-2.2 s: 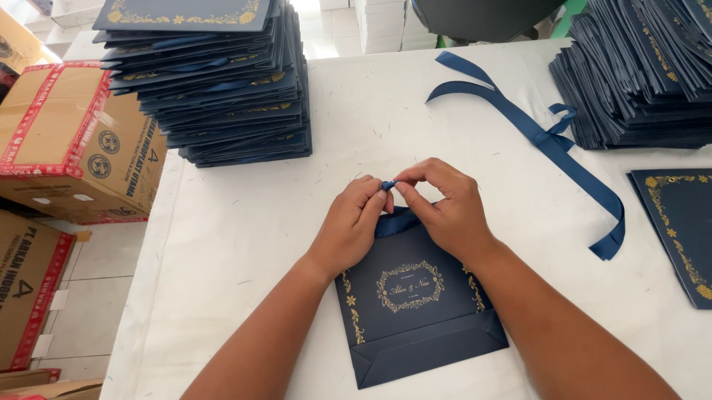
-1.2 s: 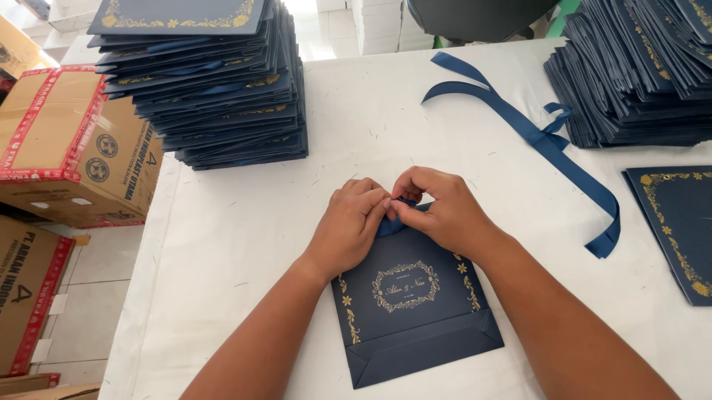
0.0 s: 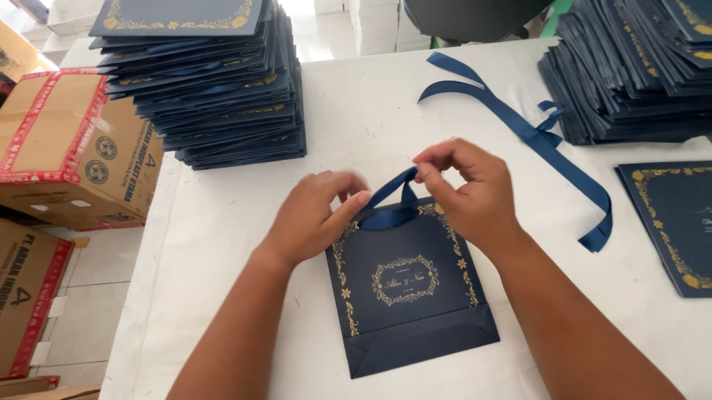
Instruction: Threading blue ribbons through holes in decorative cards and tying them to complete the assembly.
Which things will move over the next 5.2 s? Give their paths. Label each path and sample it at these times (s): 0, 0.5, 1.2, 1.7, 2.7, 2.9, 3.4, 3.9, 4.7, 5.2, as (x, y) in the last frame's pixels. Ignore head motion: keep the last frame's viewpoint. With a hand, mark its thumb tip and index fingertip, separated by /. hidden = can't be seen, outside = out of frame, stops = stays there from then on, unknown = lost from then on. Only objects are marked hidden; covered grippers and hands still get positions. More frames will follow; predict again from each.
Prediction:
navy paper gift bag with gold floral border: (409, 287) (485, 254) (512, 361) (470, 371) (437, 267) (431, 228) (450, 159) outside outside outside
blue satin ribbon: (389, 202) (544, 242) (489, 265) (477, 363) (434, 212) (412, 165) (374, 105) outside outside hidden
left hand: (375, 189)/(371, 199) (406, 306)/(403, 295) outside outside (375, 215)/(352, 198) (371, 181)/(321, 144) (364, 191)/(345, 166) (375, 205)/(381, 190) (387, 213)/(392, 199) (260, 125)/(200, 82)
right hand: (417, 167)/(416, 164) (693, 201)/(706, 192) (505, 352)/(534, 260) (505, 368)/(517, 374) (496, 281)/(517, 159) (468, 221)/(466, 206) (476, 204)/(482, 171) (215, 2)/outside (138, 29)/outside outside

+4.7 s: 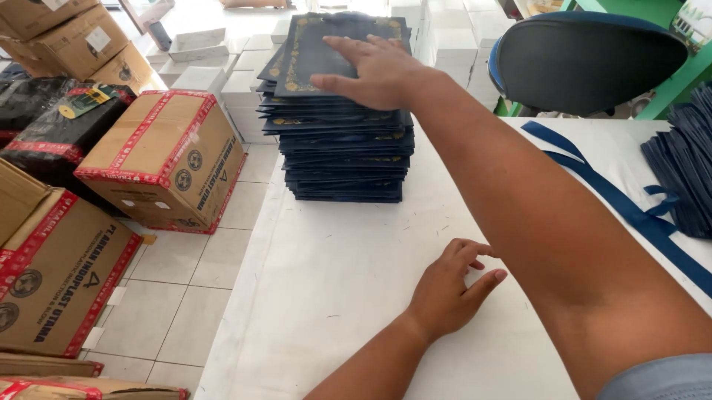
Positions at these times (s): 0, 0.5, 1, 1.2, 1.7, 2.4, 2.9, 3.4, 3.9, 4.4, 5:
navy paper gift bag with gold floral border: (339, 56) (347, 54) (346, 68) (343, 67) (335, 72) (335, 55) (334, 57) (338, 96) (342, 95) (352, 66) (352, 66)
left hand: (501, 271)/(498, 256) (408, 173)/(367, 131) (353, 124)/(247, 79) (346, 123)/(262, 81) (326, 113)/(259, 84) (311, 99)/(261, 80) (311, 104)/(266, 74) (325, 122)/(328, 112) (328, 130)/(327, 116) (326, 101)/(318, 81) (462, 306)/(451, 255)
right hand: (314, 80)/(324, 38) (314, 7)/outside (294, 33)/(345, 38) (291, 33)/(332, 11) (283, 38)/(320, 36) outside/(351, 21) (329, 27)/outside (309, 94)/(329, 84) (314, 92)/(330, 58) (443, 92)/(430, 88) (639, 311)/(658, 291)

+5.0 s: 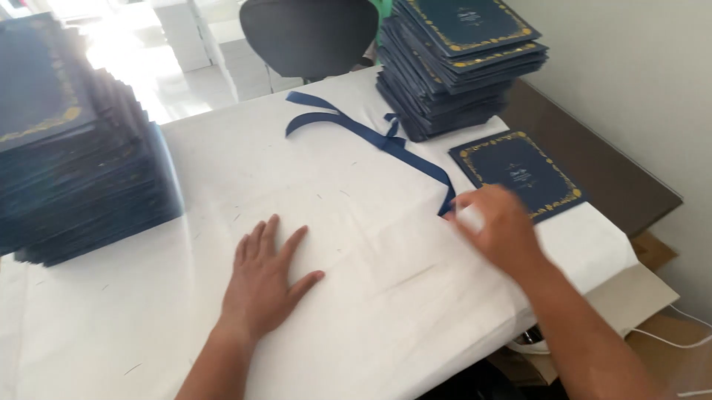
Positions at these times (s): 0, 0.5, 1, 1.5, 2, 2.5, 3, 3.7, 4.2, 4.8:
navy paper gift bag with gold floral border: (518, 176) (551, 171) (608, 171) (411, 268) (386, 290) (377, 285) (369, 286) stops
blue satin ribbon: hidden hidden hidden hidden hidden (453, 166) (463, 155) (422, 206) (425, 187) (430, 202)
left hand: (319, 271)/(302, 229) (325, 263)/(316, 224) (350, 265)/(344, 227) (300, 226)/(307, 197) (388, 308)/(386, 245) (374, 308)/(378, 248) (366, 311)/(370, 250) (347, 251)/(330, 260) (354, 261)/(351, 253) (343, 244)/(350, 242)
right hand: (449, 223)/(458, 203) (560, 213)/(559, 203) (642, 168)/(668, 158) (384, 325)/(392, 322) (447, 160)/(471, 161) (454, 170)/(466, 159) (481, 136)/(480, 140) (438, 201)/(442, 207) (343, 262)/(319, 232) (351, 235)/(347, 224)

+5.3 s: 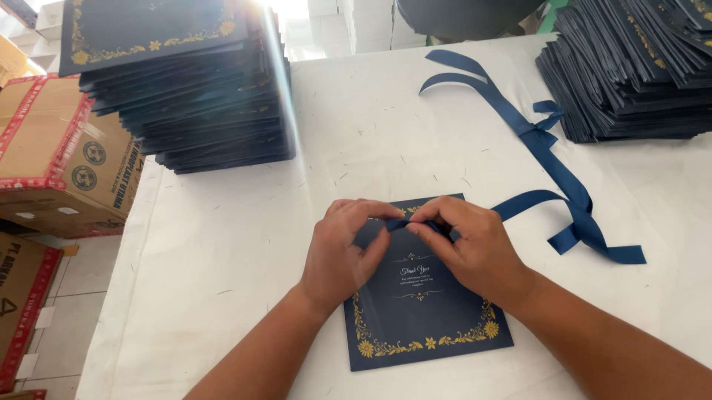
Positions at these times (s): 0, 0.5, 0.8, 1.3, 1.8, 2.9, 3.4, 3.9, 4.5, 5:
navy paper gift bag with gold floral border: (419, 281) (419, 281) (419, 281) (419, 281) (419, 281) (417, 311) (413, 319) (416, 323) (417, 320) (425, 329)
left hand: (391, 228)/(398, 217) (397, 229)/(399, 224) (399, 231)/(403, 222) (399, 229)/(403, 225) (395, 233)/(404, 224) (392, 263)/(386, 226) (371, 239)/(388, 244) (394, 256)/(392, 247) (398, 252)/(393, 245) (371, 227)/(372, 219)
right hand: (413, 223)/(411, 218) (408, 231)/(406, 228) (413, 227)/(408, 228) (412, 230)/(411, 233) (412, 225)/(409, 225) (420, 228)/(427, 228) (405, 241)/(414, 244) (406, 246)/(415, 250) (406, 245)/(412, 245) (401, 256)/(408, 225)

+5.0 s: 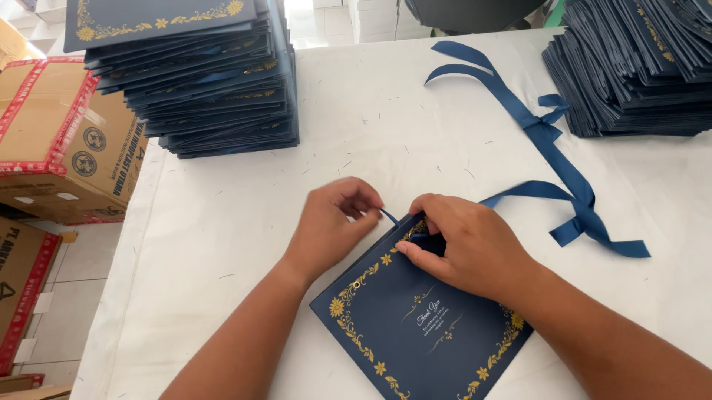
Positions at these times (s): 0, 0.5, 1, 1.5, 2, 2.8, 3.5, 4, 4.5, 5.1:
navy paper gift bag with gold floral border: (427, 316) (428, 313) (421, 310) (452, 324) (482, 306) stops
blue satin ribbon: (514, 191) (514, 198) (407, 190) (368, 208) (410, 206) (424, 217) (435, 212) (440, 214) (433, 203) (437, 204)
left hand: (375, 214)/(377, 206) (391, 218)/(394, 198) (398, 202)/(385, 210) (272, 146)/(271, 123) (442, 272)/(435, 179) (426, 217)/(420, 201) (399, 203)/(406, 190) (405, 212)/(409, 203) (406, 211)/(410, 198) (404, 214)/(408, 204)
right hand: (405, 242)/(413, 212) (434, 221)/(423, 211) (400, 254)/(407, 231) (436, 261)/(438, 214) (431, 222)/(423, 179) (427, 217)/(418, 173) (418, 214)/(415, 195) (418, 216)/(415, 204) (424, 211)/(418, 213) (422, 212)/(415, 214)

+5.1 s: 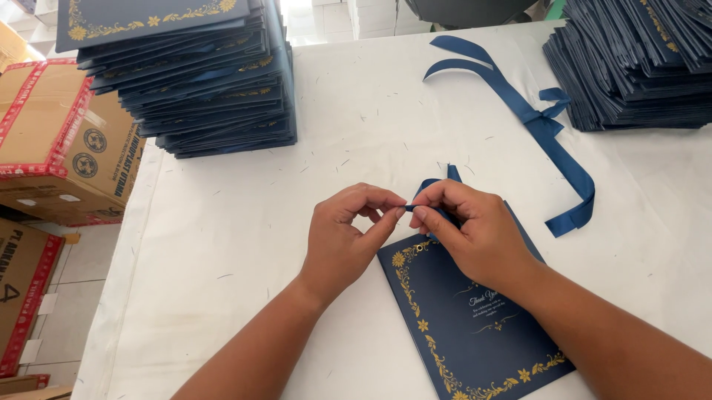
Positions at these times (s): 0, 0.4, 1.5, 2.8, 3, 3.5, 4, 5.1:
blue satin ribbon: (434, 200) (435, 200) (433, 226) (483, 259) (496, 289) (481, 307) (468, 303) (466, 320)
left hand: (401, 211)/(404, 201) (403, 212)/(407, 208) (401, 219)/(404, 208) (479, 355)/(509, 290) (467, 391)/(482, 303) (415, 249)/(406, 242) (410, 239)/(408, 238) (385, 250)/(419, 242)
right hand: (419, 208)/(413, 210) (416, 216)/(413, 210) (415, 213)/(412, 216) (566, 268)/(556, 275) (507, 186)/(508, 196) (439, 240)/(446, 247) (422, 238)/(427, 244) (420, 256)/(423, 255)

